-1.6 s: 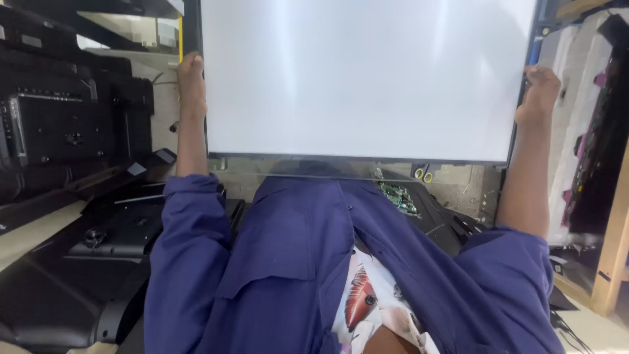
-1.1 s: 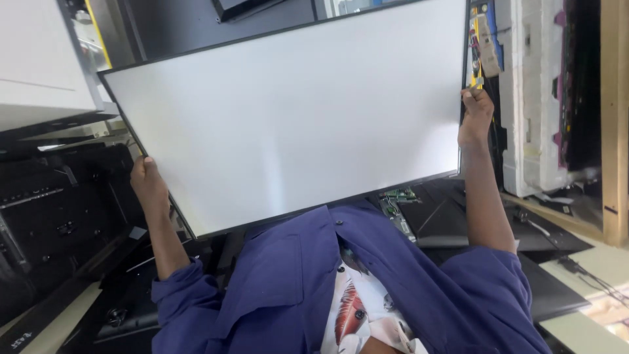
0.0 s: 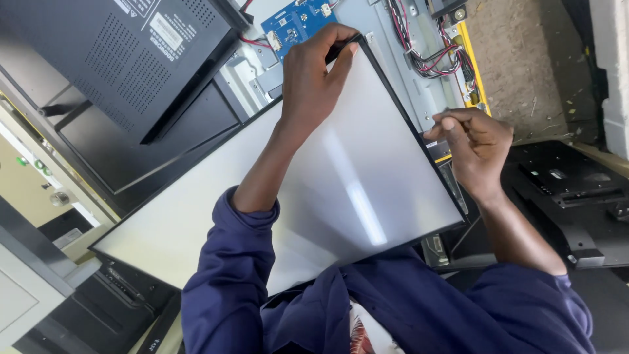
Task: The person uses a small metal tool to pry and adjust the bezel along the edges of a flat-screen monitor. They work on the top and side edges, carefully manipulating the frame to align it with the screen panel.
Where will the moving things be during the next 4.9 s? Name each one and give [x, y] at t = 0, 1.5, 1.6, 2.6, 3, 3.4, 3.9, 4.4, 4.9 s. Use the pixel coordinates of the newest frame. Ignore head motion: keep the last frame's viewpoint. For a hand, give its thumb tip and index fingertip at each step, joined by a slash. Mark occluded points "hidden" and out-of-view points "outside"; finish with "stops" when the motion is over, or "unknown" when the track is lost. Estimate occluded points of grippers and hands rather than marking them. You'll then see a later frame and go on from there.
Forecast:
flat-screen monitor panel with black bezel: [295, 192] [292, 146] [291, 147] [288, 146] [288, 144] [289, 144] [288, 144] [289, 146] [286, 149]
small metal pry tool: [439, 124] [383, 53] stops
left hand: [353, 44]/[357, 45] [351, 25]/[350, 35] [352, 27]/[350, 35] [349, 27]/[349, 35] [349, 27]/[351, 30] [349, 24]/[351, 33] [349, 24]/[351, 33] [349, 25]/[351, 33] [342, 26]/[345, 21]
right hand: [445, 118]/[437, 117] [372, 40]/[370, 33] [372, 40]/[369, 33] [373, 40]/[368, 31] [368, 40]/[368, 32] [372, 42]/[371, 41] [371, 41]/[371, 37] stops

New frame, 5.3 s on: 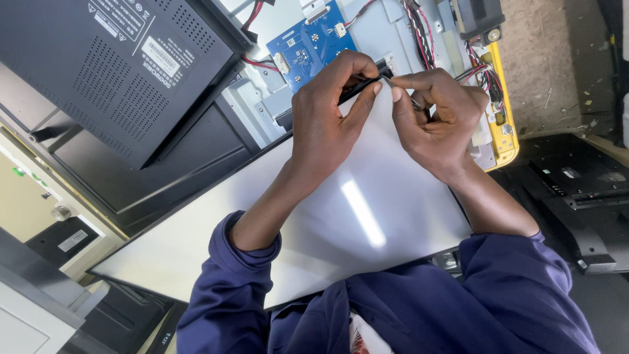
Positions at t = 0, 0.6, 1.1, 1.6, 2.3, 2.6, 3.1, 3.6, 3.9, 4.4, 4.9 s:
flat-screen monitor panel with black bezel: [307, 216] [307, 216] [308, 215] [306, 218] [308, 246] [301, 255] [291, 249] [290, 249] [290, 247] [288, 249] [292, 245]
small metal pry tool: [412, 100] [414, 101] [414, 100] [409, 102] [405, 100] [401, 96] [401, 93] [401, 86] [401, 58] [383, 64] [379, 62]
left hand: [376, 82]/[373, 81] [374, 82]/[372, 81] [375, 82]/[371, 79] [374, 83]/[372, 86] [372, 86]/[368, 88] [362, 83]/[358, 84] [362, 79]/[356, 75] [362, 81]/[356, 78] [362, 80]/[357, 74] [356, 82]/[333, 76] [354, 86]/[351, 83]
right hand: [395, 87]/[398, 83] [399, 84]/[399, 82] [399, 82]/[398, 81] [393, 89]/[391, 86] [383, 87]/[383, 89] [377, 85]/[376, 85] [376, 82]/[374, 80] [378, 82]/[378, 77] [406, 66]/[402, 69] [356, 70]/[364, 70] [355, 64]/[364, 68]

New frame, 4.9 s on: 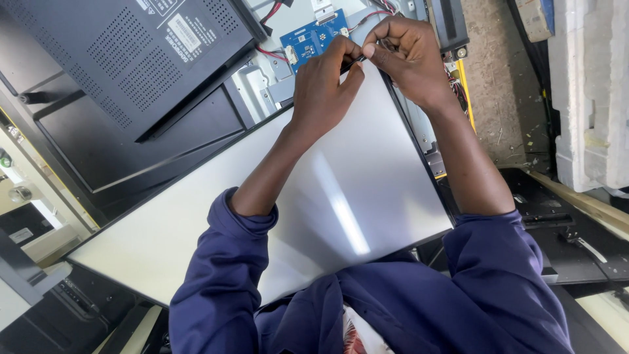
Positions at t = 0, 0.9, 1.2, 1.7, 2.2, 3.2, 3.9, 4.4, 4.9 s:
small metal pry tool: [379, 46] [399, 57] hidden hidden hidden hidden hidden hidden hidden
left hand: [357, 65]/[355, 62] [356, 62]/[354, 65] [362, 62]/[353, 69] [362, 61]/[358, 66] [348, 68]/[355, 67] [362, 47]/[347, 64] [362, 48]/[346, 65] stops
right hand: [361, 45]/[367, 51] [376, 47]/[378, 39] [372, 72]/[365, 63] [377, 67]/[364, 61] [376, 67]/[363, 61] [374, 68]/[362, 60] [378, 70]/[362, 60] [375, 70]/[361, 62] [372, 68]/[362, 68]

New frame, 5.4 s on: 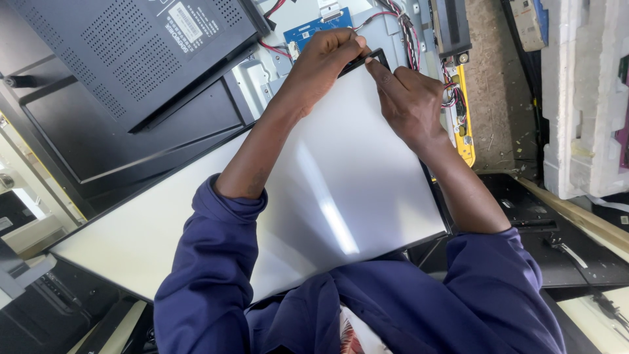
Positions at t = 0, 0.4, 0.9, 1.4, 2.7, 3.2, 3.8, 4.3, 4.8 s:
flat-screen monitor panel with black bezel: [286, 204] [287, 204] [289, 206] [293, 202] [282, 205] [286, 208] [294, 188] [304, 153] [308, 147]
small metal pry tool: hidden hidden hidden [401, 69] [378, 52] [402, 49] [402, 67] stops
left hand: [366, 40]/[347, 65] [358, 40]/[366, 64] [362, 67]/[364, 68] [367, 63]/[370, 66] [351, 69]/[368, 69] [373, 65]/[367, 69] [383, 61]/[371, 67] [383, 53]/[366, 63] [383, 54]/[368, 63]
right hand: [381, 69]/[368, 60] [383, 71]/[376, 68] [398, 67]/[390, 60] [383, 64]/[380, 49] [374, 62]/[367, 58] [391, 69]/[380, 44] [397, 62]/[394, 67] [400, 63]/[398, 60] [400, 64]/[396, 60]

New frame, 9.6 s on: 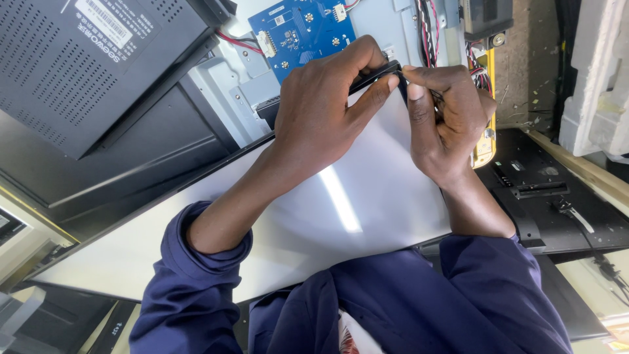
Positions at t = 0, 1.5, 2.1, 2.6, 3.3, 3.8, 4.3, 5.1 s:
flat-screen monitor panel with black bezel: [293, 211] [285, 213] [279, 244] [283, 238] [283, 248] [317, 247] [330, 213] [350, 208]
small metal pry tool: [418, 82] [438, 76] [456, 131] [470, 183] [491, 226] [490, 182] [467, 128] [467, 125]
right hand: [418, 86]/[411, 73] [422, 79]/[426, 68] [446, 126]/[441, 119] [478, 184]/[473, 184] [483, 221]/[481, 224] [476, 182]/[470, 168] [452, 128]/[448, 125] [456, 126]/[443, 123]

